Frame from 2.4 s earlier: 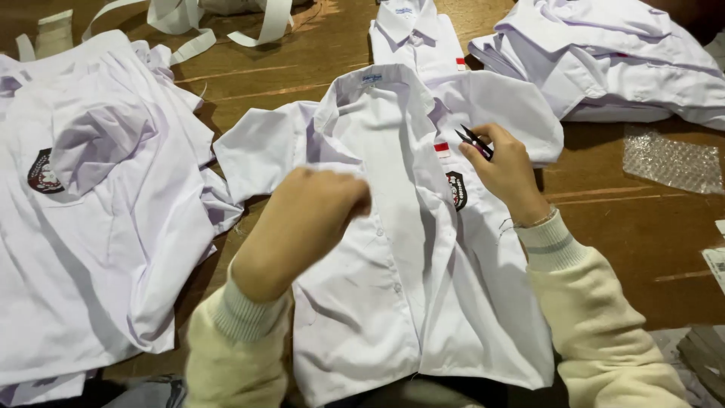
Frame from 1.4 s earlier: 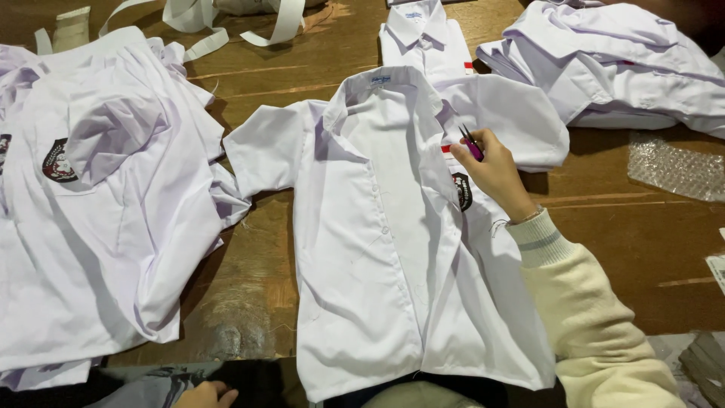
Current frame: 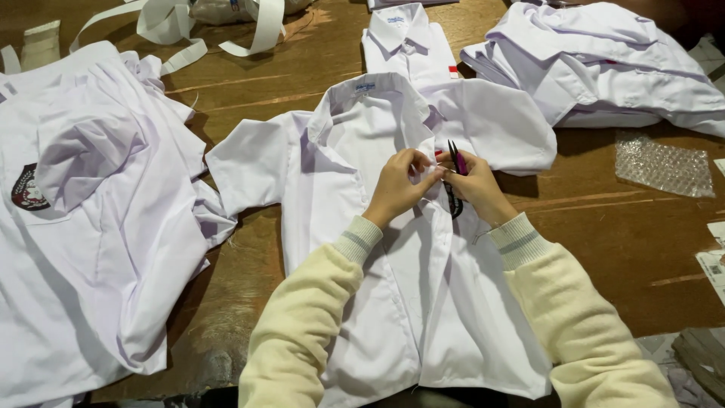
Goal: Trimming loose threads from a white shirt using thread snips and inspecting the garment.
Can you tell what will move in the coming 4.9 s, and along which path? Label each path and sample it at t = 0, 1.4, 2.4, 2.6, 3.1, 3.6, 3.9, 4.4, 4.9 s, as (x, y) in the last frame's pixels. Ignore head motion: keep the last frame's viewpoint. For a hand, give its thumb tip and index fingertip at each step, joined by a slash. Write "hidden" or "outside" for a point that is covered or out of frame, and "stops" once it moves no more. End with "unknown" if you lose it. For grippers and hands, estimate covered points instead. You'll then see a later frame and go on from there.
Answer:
black and purple thread snips: (458, 160) (454, 160) (439, 162) (438, 161) (467, 152) (472, 182) (463, 195) (456, 194) (455, 195)
right hand: (436, 172)/(439, 160) (439, 164)/(450, 148) (441, 164)/(443, 160) (440, 164)/(442, 160) (455, 157)/(460, 143) (462, 188)/(462, 174) (453, 201)/(453, 185) (448, 203)/(448, 188) (448, 202)/(447, 190)

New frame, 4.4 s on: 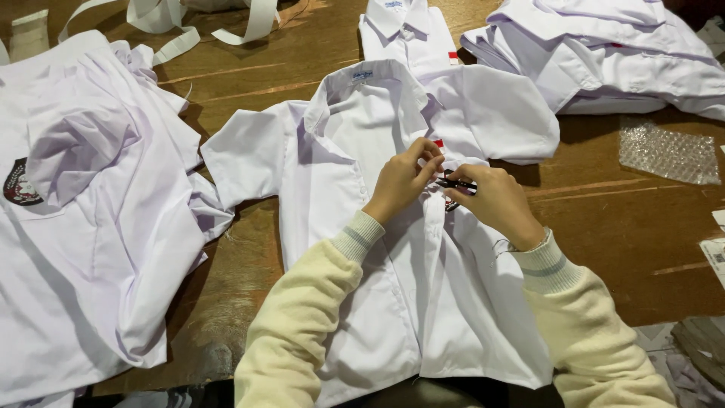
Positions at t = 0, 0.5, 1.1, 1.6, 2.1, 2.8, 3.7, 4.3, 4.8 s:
black and purple thread snips: (458, 184) (457, 185) (468, 179) (476, 162) (472, 167) (441, 357) (516, 403) (505, 386) (549, 263)
left hand: (444, 160)/(440, 156) (444, 159)/(441, 156) (435, 145)/(430, 143) (284, 354)/(270, 358) outside (348, 176)/(351, 163) (390, 80)/(388, 81) (427, 127)/(417, 114) (437, 211)/(432, 197)
right hand: (450, 193)/(450, 178) (449, 193)/(448, 180) (453, 186)/(456, 170) (470, 165)/(469, 162) (463, 167)/(464, 165) (427, 380)/(450, 352) (487, 389)/(507, 393) (485, 380)/(503, 377) (519, 267)/(535, 251)

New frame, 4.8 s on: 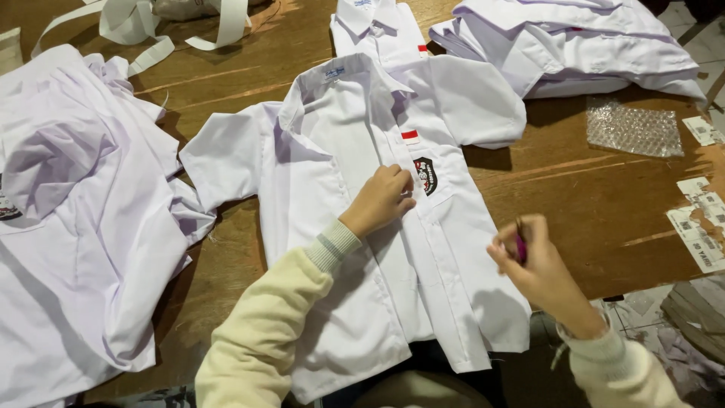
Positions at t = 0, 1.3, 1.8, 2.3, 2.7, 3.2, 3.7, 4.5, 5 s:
black and purple thread snips: (520, 244) (439, 164) (433, 183) (426, 179) (426, 179) (425, 179) (437, 170) (459, 217) (453, 217)
left hand: (414, 202)/(408, 188) (414, 191)/(407, 192) (413, 191)/(408, 192) (413, 191)/(407, 193) (413, 192)/(408, 193) (413, 192)/(408, 193) (415, 191)/(411, 192) (430, 196)/(430, 193) (429, 197)/(430, 193)
right hand: (492, 250)/(507, 233) (432, 171)/(428, 149) (437, 189)/(434, 174) (432, 186)/(432, 174) (431, 185)/(432, 175) (429, 186)/(428, 175) (435, 179)/(433, 163) (454, 228)/(449, 214) (452, 230)/(448, 217)

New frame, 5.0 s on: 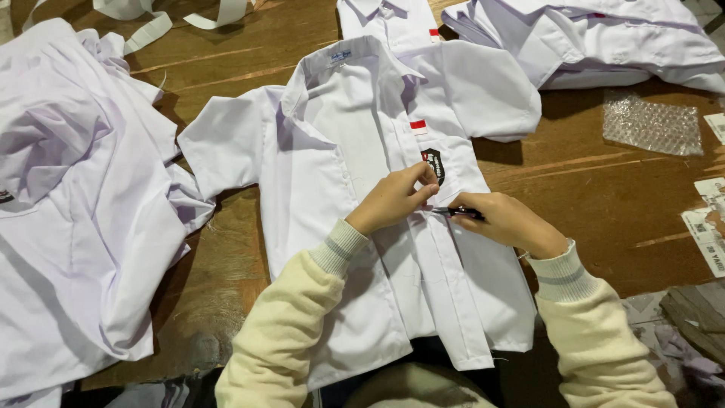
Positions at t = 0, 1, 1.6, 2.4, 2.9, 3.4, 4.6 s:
black and purple thread snips: (459, 211) (463, 210) (460, 211) (463, 210) (470, 200) (476, 189) (466, 202)
left hand: (436, 189)/(436, 186) (436, 188)/(437, 186) (437, 188)/(437, 185) (436, 187)/(435, 185) (247, 341)/(244, 340) outside/(188, 395) (442, 229)/(429, 230)
right hand: (457, 224)/(453, 210) (460, 221)/(457, 207) (456, 223)/(455, 209) (457, 220)/(454, 207) (465, 206)/(461, 197) (468, 194)/(467, 182) (458, 208)/(455, 192)

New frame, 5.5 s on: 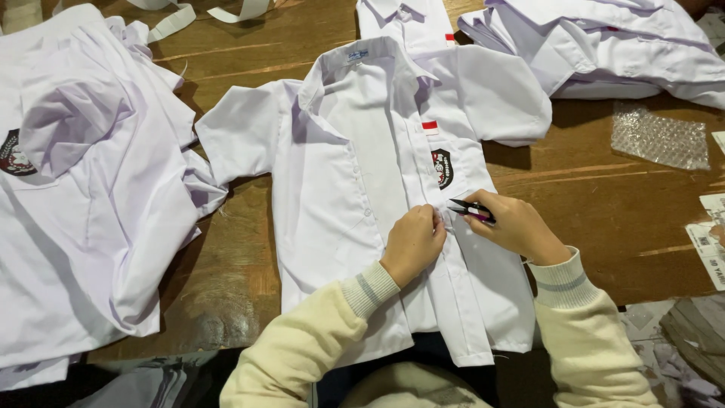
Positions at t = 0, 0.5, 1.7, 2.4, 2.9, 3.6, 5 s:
black and purple thread snips: (473, 211) (473, 211) (458, 214) (458, 214) (479, 203) (489, 220) (479, 272)
left hand: (439, 224)/(432, 225) (440, 225)/(434, 223) (443, 223)/(439, 222) (444, 223)/(441, 223) (453, 229)/(451, 228) (456, 211)/(457, 210) (468, 226)/(466, 226)
right hand: (468, 221)/(467, 202) (469, 222)/(468, 203) (462, 218)/(463, 213) (460, 219)/(461, 214) (473, 211)/(472, 195) (500, 224)/(487, 219) (474, 278)/(476, 269)

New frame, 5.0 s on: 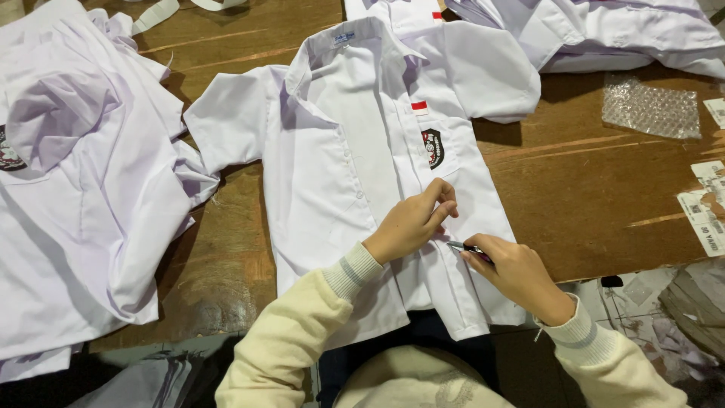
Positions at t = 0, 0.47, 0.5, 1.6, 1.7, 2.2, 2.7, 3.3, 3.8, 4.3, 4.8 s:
black and purple thread snips: (470, 249) (472, 251) (472, 251) (485, 237) (486, 237) (485, 237) (481, 250) (467, 250) (463, 251) (481, 243) (490, 236)
left hand: (456, 203)/(454, 203) (456, 204)/(454, 203) (456, 204)/(454, 203) (330, 302)/(328, 281) (410, 293)/(406, 272) (443, 254)/(437, 253) (446, 246)/(438, 245) (446, 246)/(437, 244) (448, 247)/(437, 245) (441, 244)/(435, 244) (167, 364)/(177, 370)
right hand: (465, 255)/(467, 247) (466, 257)/(467, 249) (466, 257)/(466, 249) (477, 240)/(475, 236) (477, 241)/(477, 235) (477, 240)/(477, 230) (473, 257)/(473, 243) (466, 259)/(467, 248) (464, 257)/(466, 249) (476, 250)/(478, 238) (485, 242)/(484, 231)

